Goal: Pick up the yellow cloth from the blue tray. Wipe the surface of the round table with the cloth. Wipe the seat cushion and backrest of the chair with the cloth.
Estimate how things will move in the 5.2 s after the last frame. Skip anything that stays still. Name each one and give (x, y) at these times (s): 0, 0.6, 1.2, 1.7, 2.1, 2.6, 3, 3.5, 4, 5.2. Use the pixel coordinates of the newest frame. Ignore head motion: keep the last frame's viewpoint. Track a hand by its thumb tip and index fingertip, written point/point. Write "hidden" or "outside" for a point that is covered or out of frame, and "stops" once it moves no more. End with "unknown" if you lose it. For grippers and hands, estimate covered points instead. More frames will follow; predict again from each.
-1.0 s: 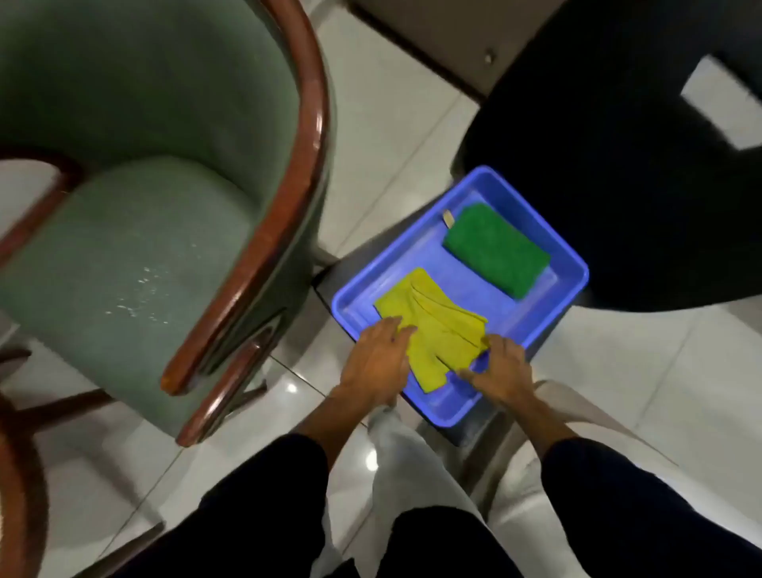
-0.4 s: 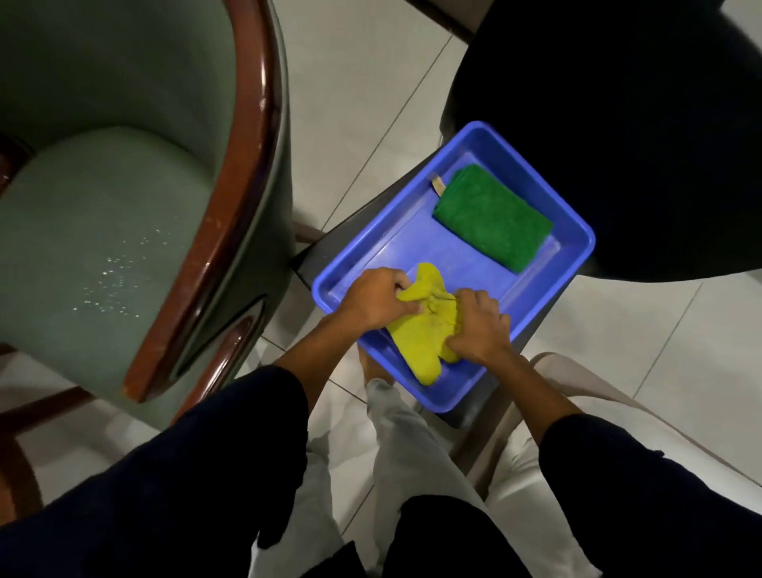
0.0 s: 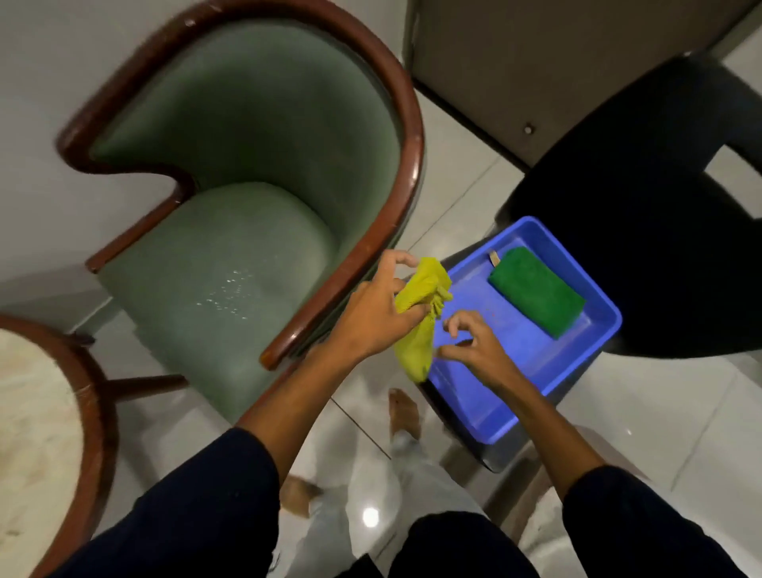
yellow cloth: (421, 316) (27, 409) outside outside (20, 418) outside outside outside (126, 347) (172, 364)
left hand: (429, 309)/(419, 271) outside outside outside outside outside outside (5, 448)/(16, 416) (136, 375)/(142, 348) (99, 336)/(97, 315)
right hand: (432, 353)/(448, 337) (156, 371)/(147, 357) (35, 379)/(53, 376) (25, 395)/(40, 369) outside/(31, 375) (7, 487)/outside outside (52, 470)/(73, 466) (135, 313)/(141, 301) (175, 380)/(149, 357)

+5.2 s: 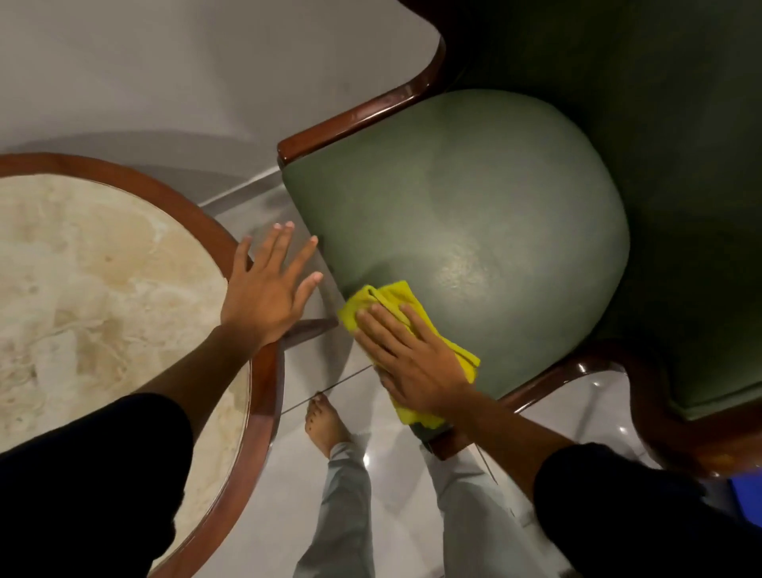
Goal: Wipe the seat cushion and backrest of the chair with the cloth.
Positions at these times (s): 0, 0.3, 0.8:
yellow cloth: (407, 350) (553, 319) (408, 351)
left hand: (315, 273)/(307, 237) (314, 270)/(304, 239) (383, 324)/(376, 273)
right hand: (383, 362)/(361, 321) (523, 298)/(563, 285) (419, 382)/(466, 354)

